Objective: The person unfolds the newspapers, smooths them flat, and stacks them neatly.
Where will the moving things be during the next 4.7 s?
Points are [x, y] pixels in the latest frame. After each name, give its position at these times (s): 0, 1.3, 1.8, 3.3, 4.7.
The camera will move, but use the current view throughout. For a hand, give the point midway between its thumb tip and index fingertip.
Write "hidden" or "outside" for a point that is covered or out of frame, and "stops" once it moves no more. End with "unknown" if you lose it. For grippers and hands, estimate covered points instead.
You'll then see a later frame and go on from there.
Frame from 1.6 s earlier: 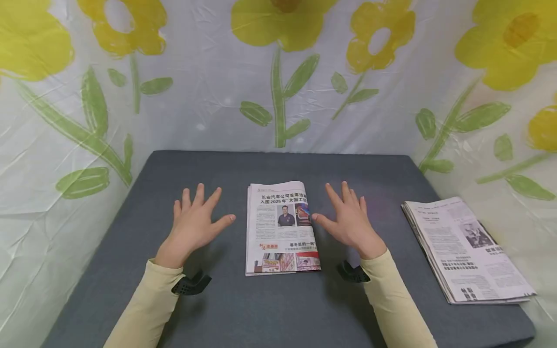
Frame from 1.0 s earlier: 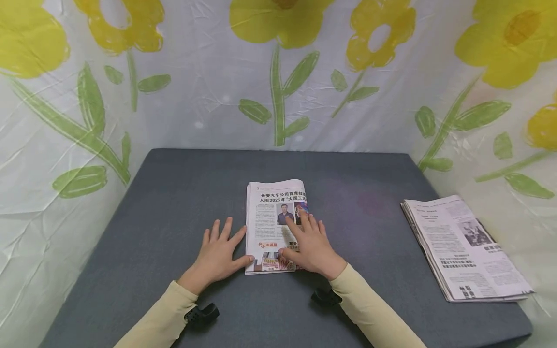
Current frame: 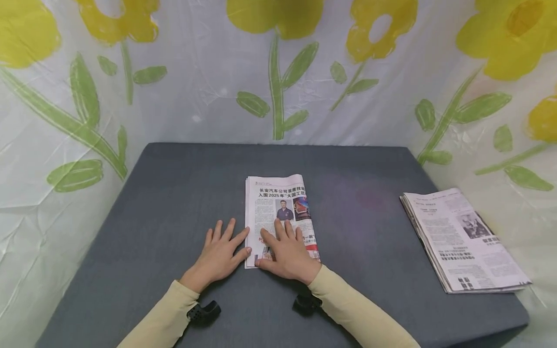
newspaper with colorful photos and a man's portrait: [280, 220] [299, 216] [303, 219] [306, 220] [292, 217]
left hand: [244, 238] [245, 239] [239, 239] [240, 239] [260, 214]
right hand: [254, 245] [343, 205] [356, 223] unknown

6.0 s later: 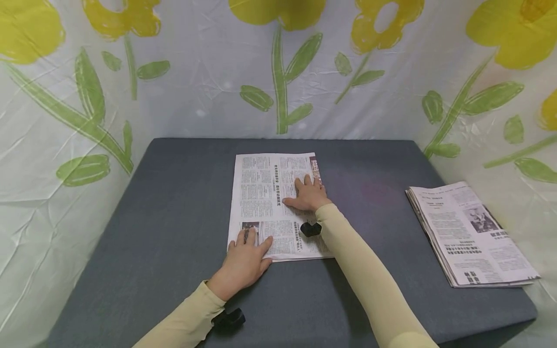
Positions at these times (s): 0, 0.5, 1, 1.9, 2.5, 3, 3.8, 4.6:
newspaper with colorful photos and a man's portrait: [278, 204] [280, 205] [280, 205] [280, 205] [281, 206] [280, 205] [294, 203] [323, 198]
left hand: [267, 249] [264, 248] [242, 224] [224, 220] [222, 219] [223, 219] [232, 222] [234, 225]

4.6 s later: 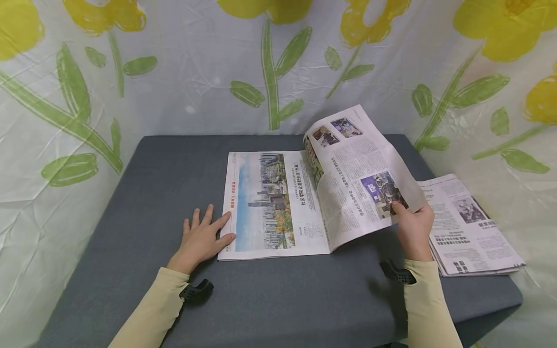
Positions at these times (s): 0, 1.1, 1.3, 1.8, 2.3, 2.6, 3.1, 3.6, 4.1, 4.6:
newspaper with colorful photos and a man's portrait: [315, 193] [315, 201] [315, 201] [318, 201] [318, 201] [317, 201] [316, 201] [310, 206] [301, 215] [309, 208]
left hand: [226, 223] [226, 222] [226, 222] [227, 221] [257, 208] unknown
right hand: [395, 193] [411, 223] [414, 223] [425, 205] [341, 204] [326, 219] [327, 219] [327, 212] [321, 201] [314, 189]

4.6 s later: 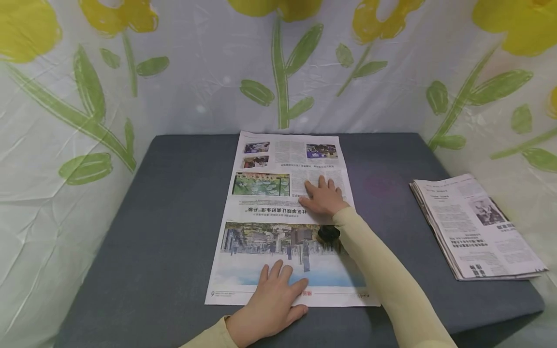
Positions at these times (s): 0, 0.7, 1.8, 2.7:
left hand: [304, 295] [306, 286] [341, 251] [346, 247]
right hand: [298, 189] [297, 186] [343, 226] [345, 224]

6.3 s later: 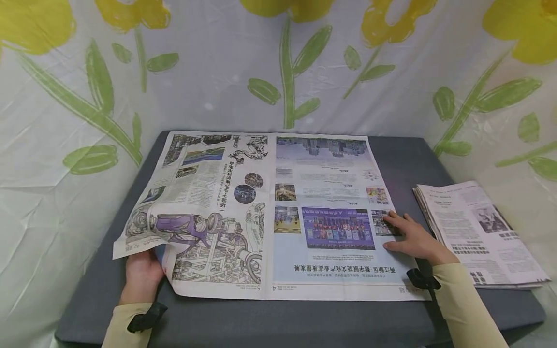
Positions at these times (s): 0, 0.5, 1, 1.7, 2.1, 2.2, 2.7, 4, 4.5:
newspaper with dense text and a dark photo: [481, 231] [481, 231] [481, 231] [481, 231] [481, 231] [481, 231] [481, 231] [469, 229] [467, 228]
right hand: [377, 231] [377, 231] [370, 210] [305, 207] [315, 207] [324, 206] [348, 204] [491, 232] [497, 232]

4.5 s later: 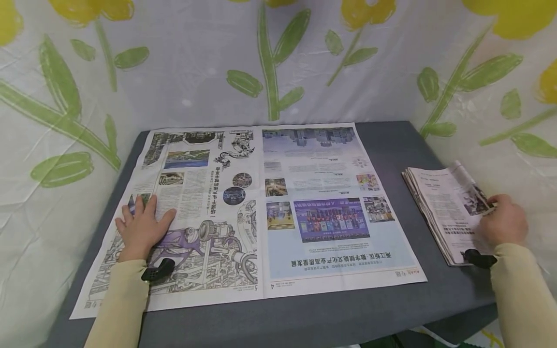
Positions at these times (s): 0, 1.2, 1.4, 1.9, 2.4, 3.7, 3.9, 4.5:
newspaper with dense text and a dark photo: [456, 210] [327, 157] [294, 168] [266, 207] [268, 208] [266, 206] [266, 205] [287, 199]
right hand: [483, 211] [353, 150] [322, 162] [287, 203] [286, 204] [249, 227] [263, 213] [323, 195]

